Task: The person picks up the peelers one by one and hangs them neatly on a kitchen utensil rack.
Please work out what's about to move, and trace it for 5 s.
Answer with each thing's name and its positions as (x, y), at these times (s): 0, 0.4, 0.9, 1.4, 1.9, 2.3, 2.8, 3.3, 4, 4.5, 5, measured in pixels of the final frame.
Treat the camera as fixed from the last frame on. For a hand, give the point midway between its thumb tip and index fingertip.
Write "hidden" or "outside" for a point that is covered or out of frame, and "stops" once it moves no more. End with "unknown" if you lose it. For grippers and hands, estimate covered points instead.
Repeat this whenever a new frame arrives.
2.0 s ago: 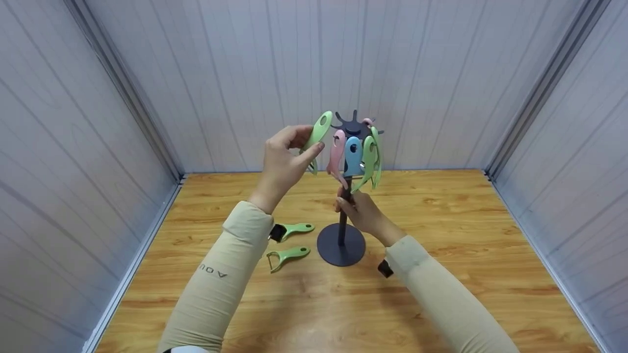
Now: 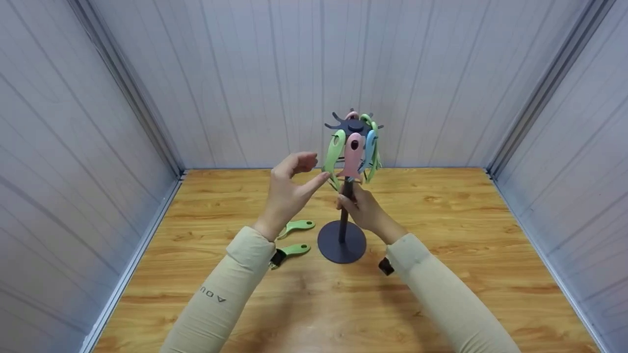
green peeler: (290, 251) (290, 251) (290, 251) (290, 251) (290, 251) (290, 251) (295, 249) (295, 249) (295, 241) (294, 227) (291, 213)
left hand: (320, 164) (311, 179) (307, 203) (301, 222) (296, 238) (295, 245) (292, 249) (292, 250) (295, 244) (292, 228) (292, 214)

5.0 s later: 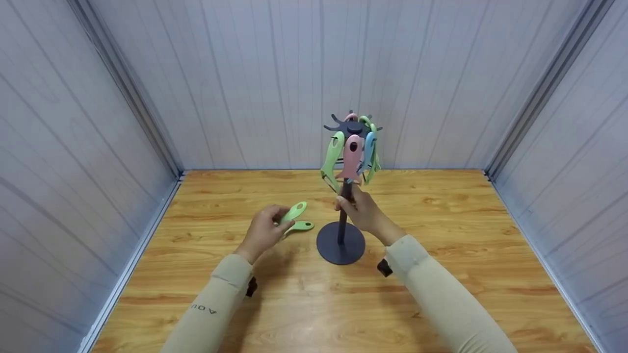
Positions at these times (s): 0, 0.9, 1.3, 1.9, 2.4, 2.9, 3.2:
green peeler: (290, 215) (293, 195) (294, 186) (296, 171) (302, 156) (308, 143) (313, 142)
left hand: (291, 215) (295, 193) (295, 184) (297, 170) (303, 154) (309, 142) (314, 141)

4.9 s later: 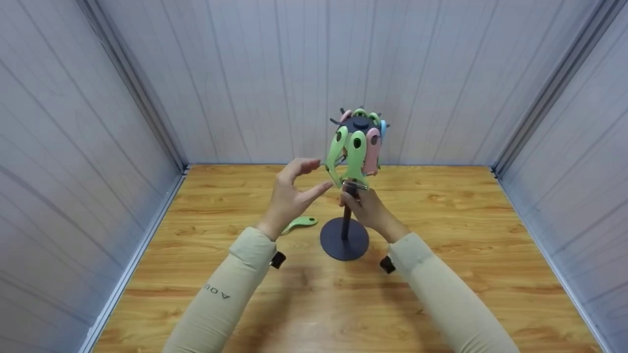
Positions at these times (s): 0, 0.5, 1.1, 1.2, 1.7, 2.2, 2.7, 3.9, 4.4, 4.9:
green peeler: (298, 223) (298, 223) (298, 223) (298, 223) (298, 223) (298, 223) (302, 221) (303, 224) (301, 212) (299, 200)
left hand: (322, 172) (313, 184) (308, 197) (308, 199) (305, 203) (301, 209) (300, 217) (300, 226) (299, 213) (299, 201)

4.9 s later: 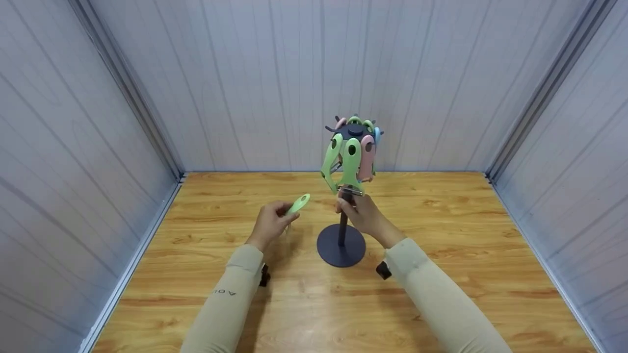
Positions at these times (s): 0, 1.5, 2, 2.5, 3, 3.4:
green peeler: (295, 207) (295, 172) (298, 157) (304, 141) (312, 139) (318, 140)
left hand: (296, 208) (295, 172) (298, 158) (304, 142) (311, 141) (316, 142)

